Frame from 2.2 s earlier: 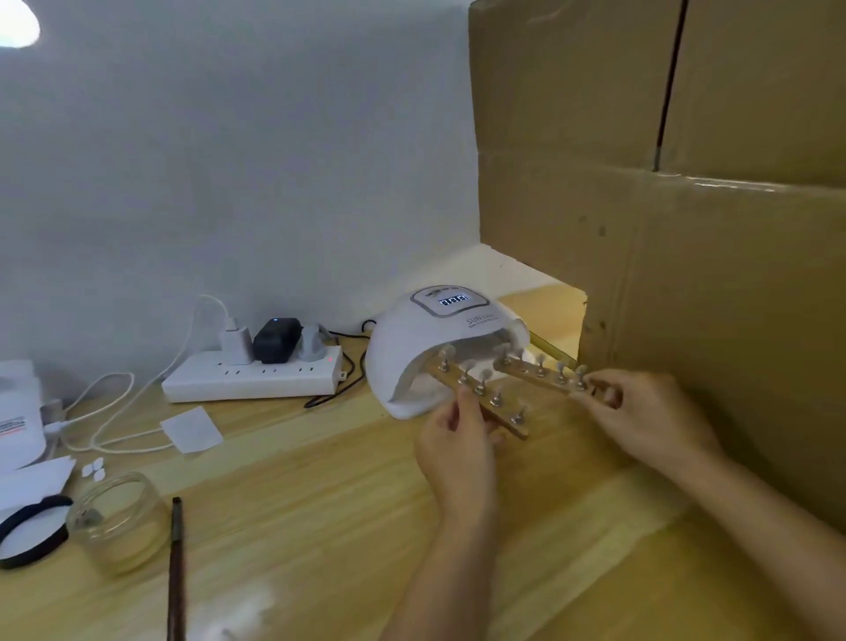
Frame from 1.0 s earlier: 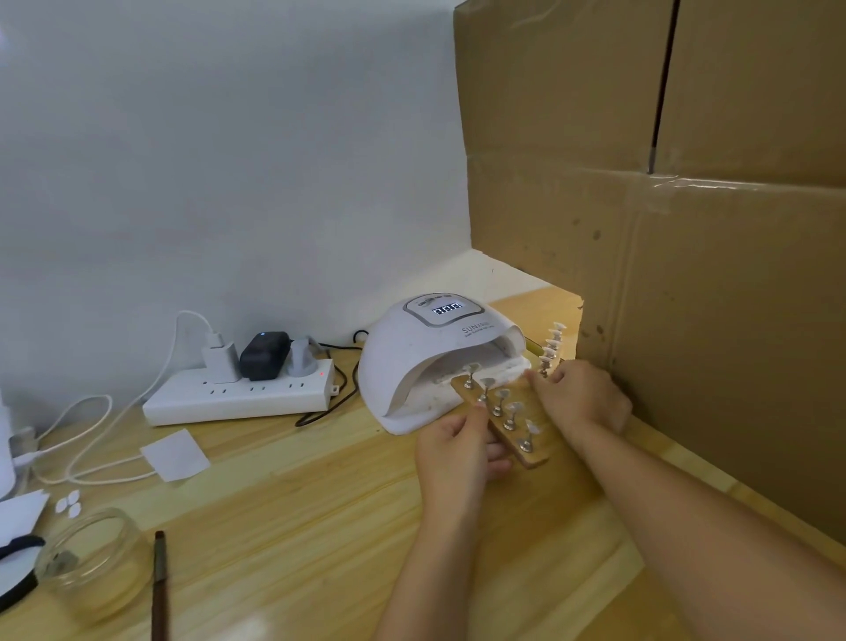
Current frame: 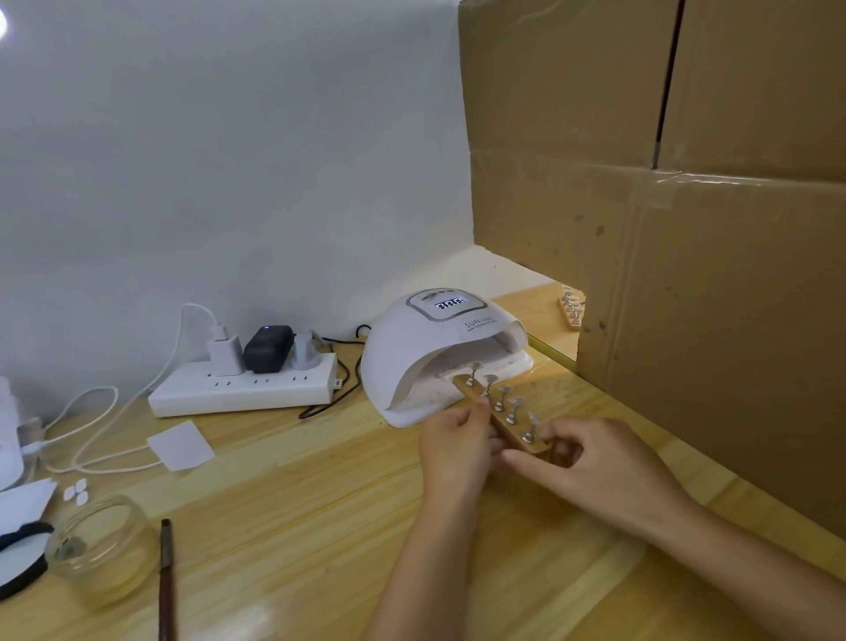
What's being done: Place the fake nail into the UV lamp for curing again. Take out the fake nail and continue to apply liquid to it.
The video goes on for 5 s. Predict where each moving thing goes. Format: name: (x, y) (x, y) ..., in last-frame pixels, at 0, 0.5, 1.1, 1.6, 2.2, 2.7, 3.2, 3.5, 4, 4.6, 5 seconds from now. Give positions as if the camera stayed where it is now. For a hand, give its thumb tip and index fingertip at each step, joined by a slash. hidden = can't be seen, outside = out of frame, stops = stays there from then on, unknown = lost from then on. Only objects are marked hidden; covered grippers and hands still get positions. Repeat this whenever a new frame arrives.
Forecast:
wooden nail-tip holder strip: (502, 415) (503, 385) (464, 358) hidden hidden hidden (454, 352) stops
dark purple-handled nail brush: (167, 588) (167, 588) (167, 588) (167, 588) (167, 588) (167, 588) (167, 588) (167, 588) (167, 588) (180, 632) (260, 421)
left hand: (484, 395)/(514, 414) (439, 387)/(451, 381) (392, 376)/(379, 352) (389, 381)/(374, 353) (388, 382)/(373, 354) (394, 394)/(401, 377) (263, 333)/(266, 297) (159, 288)/(175, 217) outside outside outside
right hand: (507, 461)/(534, 472) (513, 401)/(537, 413) (473, 360)/(487, 367) (491, 357)/(483, 378) (446, 286)/(422, 300) (427, 282)/(422, 264) (350, 388)/(308, 411) (252, 425)/(217, 488) (119, 539)/(159, 570) (122, 582)/(111, 591) (176, 478)/(197, 430)

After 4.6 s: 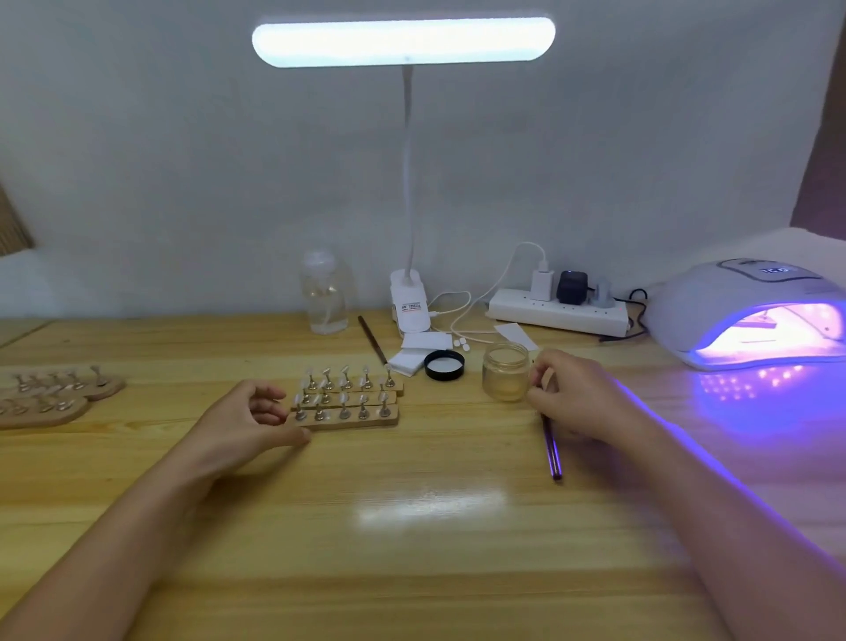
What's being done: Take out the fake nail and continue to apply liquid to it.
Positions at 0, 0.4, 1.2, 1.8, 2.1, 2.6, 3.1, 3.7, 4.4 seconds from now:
wooden nail-tip holder strip: (344, 419) (354, 424) (492, 425) (494, 425) (493, 425) (493, 426) (485, 427) stops
dark purple-handled nail brush: (549, 434) (653, 306) (595, 313) (547, 306) (579, 302) (602, 311) (553, 430) (552, 439) (534, 430)
left hand: (314, 438)/(290, 399) (319, 444)/(310, 423) (460, 427)/(456, 408) (456, 417)/(459, 406) (455, 416)/(460, 407) (453, 418)/(459, 413) (454, 419)/(461, 407) (445, 412)/(457, 395) (445, 410)/(453, 397)
right hand: (526, 389)/(528, 387) (608, 322)/(610, 301) (551, 289)/(570, 315) (513, 307)/(532, 323) (549, 300)/(562, 311) (561, 282)/(573, 311) (508, 380)/(490, 416) (504, 390)/(482, 421) (494, 388)/(475, 414)

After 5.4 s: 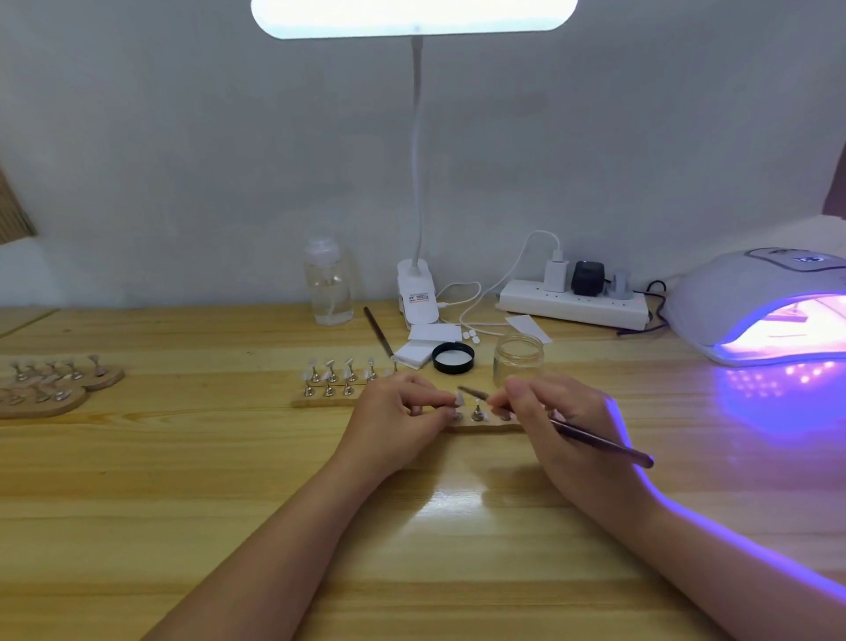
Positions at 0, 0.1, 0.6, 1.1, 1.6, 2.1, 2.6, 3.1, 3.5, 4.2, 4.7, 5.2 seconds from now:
right hand: (510, 378)/(485, 407) (508, 380)/(483, 406) (508, 378)/(481, 397) (513, 377)/(486, 399) (518, 378)/(490, 404) (516, 380)/(488, 412) (514, 382)/(484, 410) (503, 381)/(482, 405) (518, 376)/(483, 397) (508, 369)/(484, 402) (516, 369)/(489, 397) (521, 364)/(492, 394)

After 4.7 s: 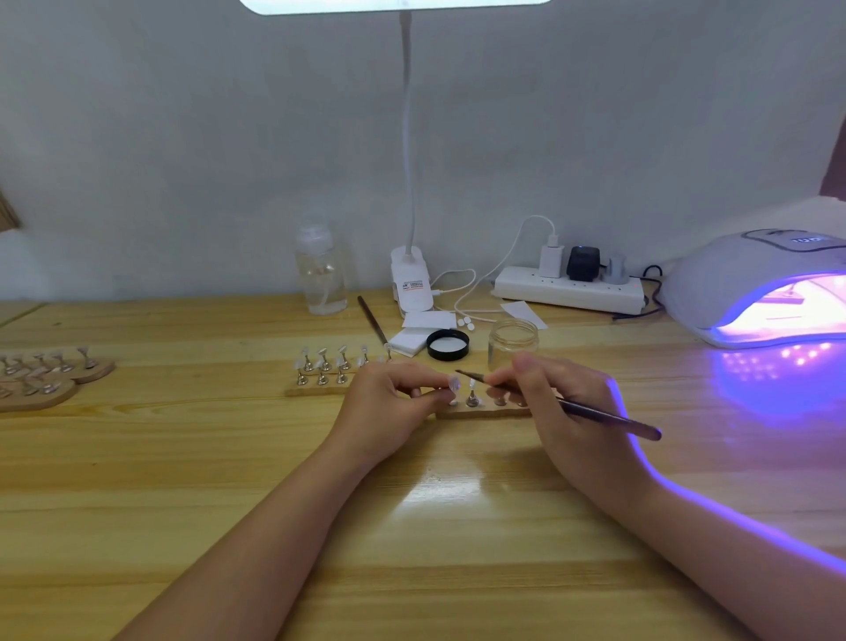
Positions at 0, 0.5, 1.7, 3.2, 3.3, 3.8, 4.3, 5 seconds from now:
dark purple-handled nail brush: (559, 403) (562, 402) (553, 416) (556, 416) (555, 402) (555, 417) (547, 409) (550, 423)
left hand: (457, 393)/(463, 373) (456, 387)/(452, 386) stops
right hand: (509, 351)/(482, 380) (514, 346)/(486, 378) (503, 365)/(472, 398) (495, 367)/(476, 402) (494, 358)/(476, 383) (507, 364)/(475, 400) (495, 361)/(471, 387) (494, 370)/(469, 404)

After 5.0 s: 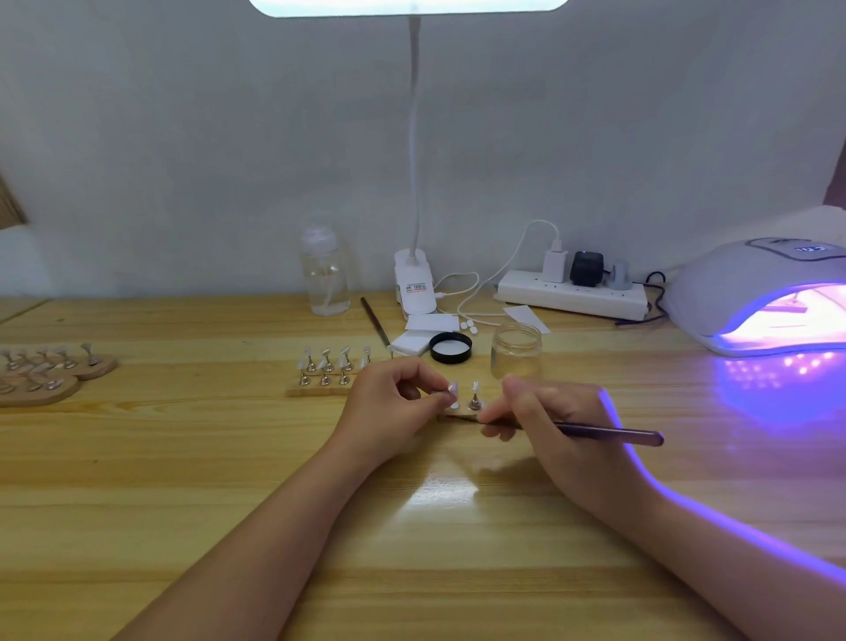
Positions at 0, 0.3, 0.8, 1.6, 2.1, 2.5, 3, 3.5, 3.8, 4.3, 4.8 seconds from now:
dark purple-handled nail brush: (554, 428) (555, 427) (555, 410) (564, 419) (551, 425) (554, 425) (556, 426) (554, 416) stops
left hand: (458, 395)/(453, 393) (462, 393)/(452, 395) (459, 394)/(449, 394) (458, 382)/(463, 371) (455, 391)/(463, 376) (453, 391)/(459, 381) (454, 390)/(460, 379) (458, 389)/(464, 376) (460, 392)/(462, 379) (457, 395)/(460, 387) (458, 395)/(462, 386)
right hand: (499, 374)/(474, 407) (491, 373)/(472, 405) (499, 355)/(479, 382) (517, 369)/(480, 392) (497, 379)/(471, 405) (501, 375)/(473, 401) (506, 374)/(476, 407) (510, 369)/(475, 395) stops

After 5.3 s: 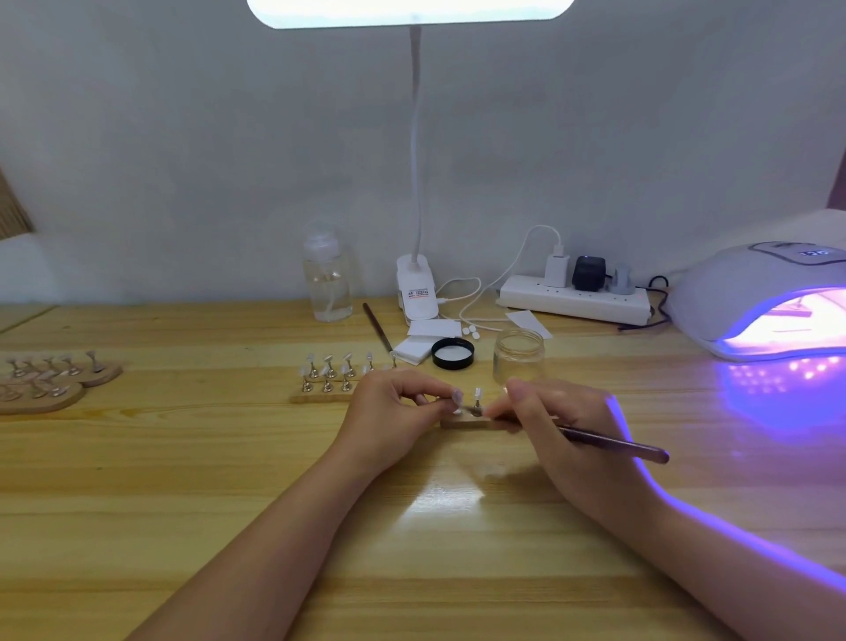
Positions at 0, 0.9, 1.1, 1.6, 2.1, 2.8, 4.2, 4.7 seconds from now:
right hand: (509, 381)/(476, 409) (509, 371)/(480, 393) (510, 373)/(484, 414) (505, 371)/(480, 397) (503, 376)/(476, 398) (498, 389)/(471, 417) (496, 368)/(474, 398) (497, 372)/(476, 397)

